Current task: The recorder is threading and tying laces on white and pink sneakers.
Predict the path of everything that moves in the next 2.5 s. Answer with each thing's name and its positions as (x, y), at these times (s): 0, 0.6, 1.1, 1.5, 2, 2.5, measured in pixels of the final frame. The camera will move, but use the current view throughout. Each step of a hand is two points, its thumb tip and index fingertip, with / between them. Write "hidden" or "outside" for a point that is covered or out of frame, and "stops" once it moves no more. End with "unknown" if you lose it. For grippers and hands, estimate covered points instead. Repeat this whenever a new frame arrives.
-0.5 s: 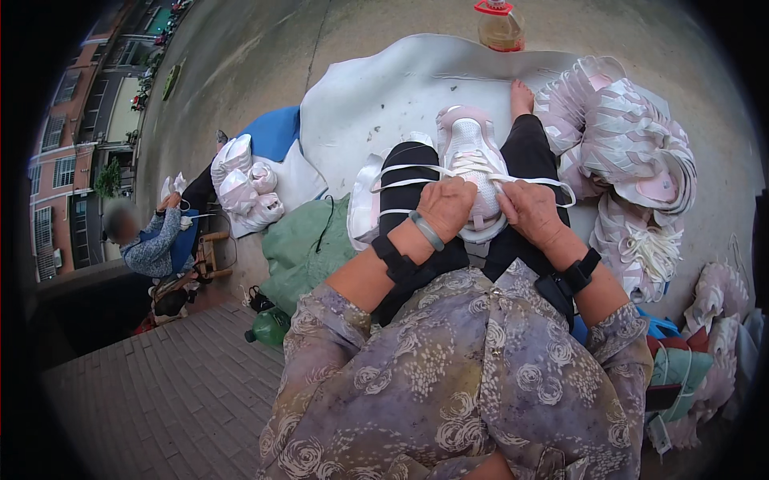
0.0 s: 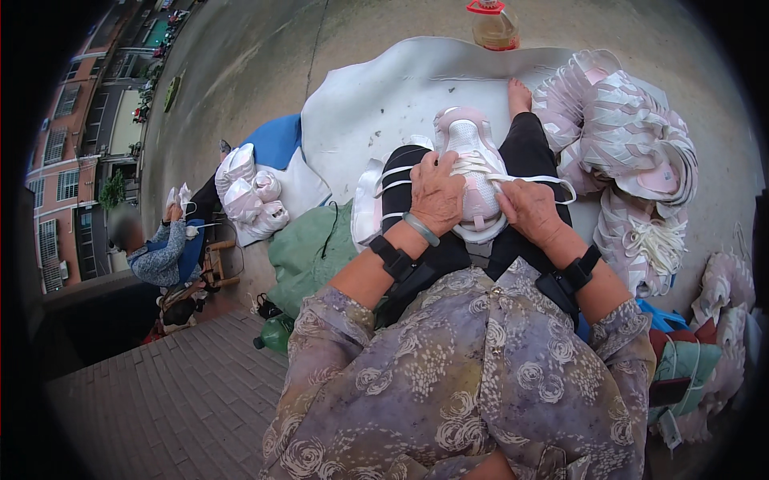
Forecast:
left hand: (462, 192)/(459, 186) (467, 190)/(464, 185) (462, 191)/(465, 182) (473, 187)/(472, 181) (473, 192)/(473, 178) (462, 189)/(458, 179)
right hand: (500, 198)/(504, 191) (502, 197)/(505, 190) (493, 196)/(491, 183) (492, 184)/(487, 176) (509, 175)/(509, 171) (499, 184)/(494, 177)

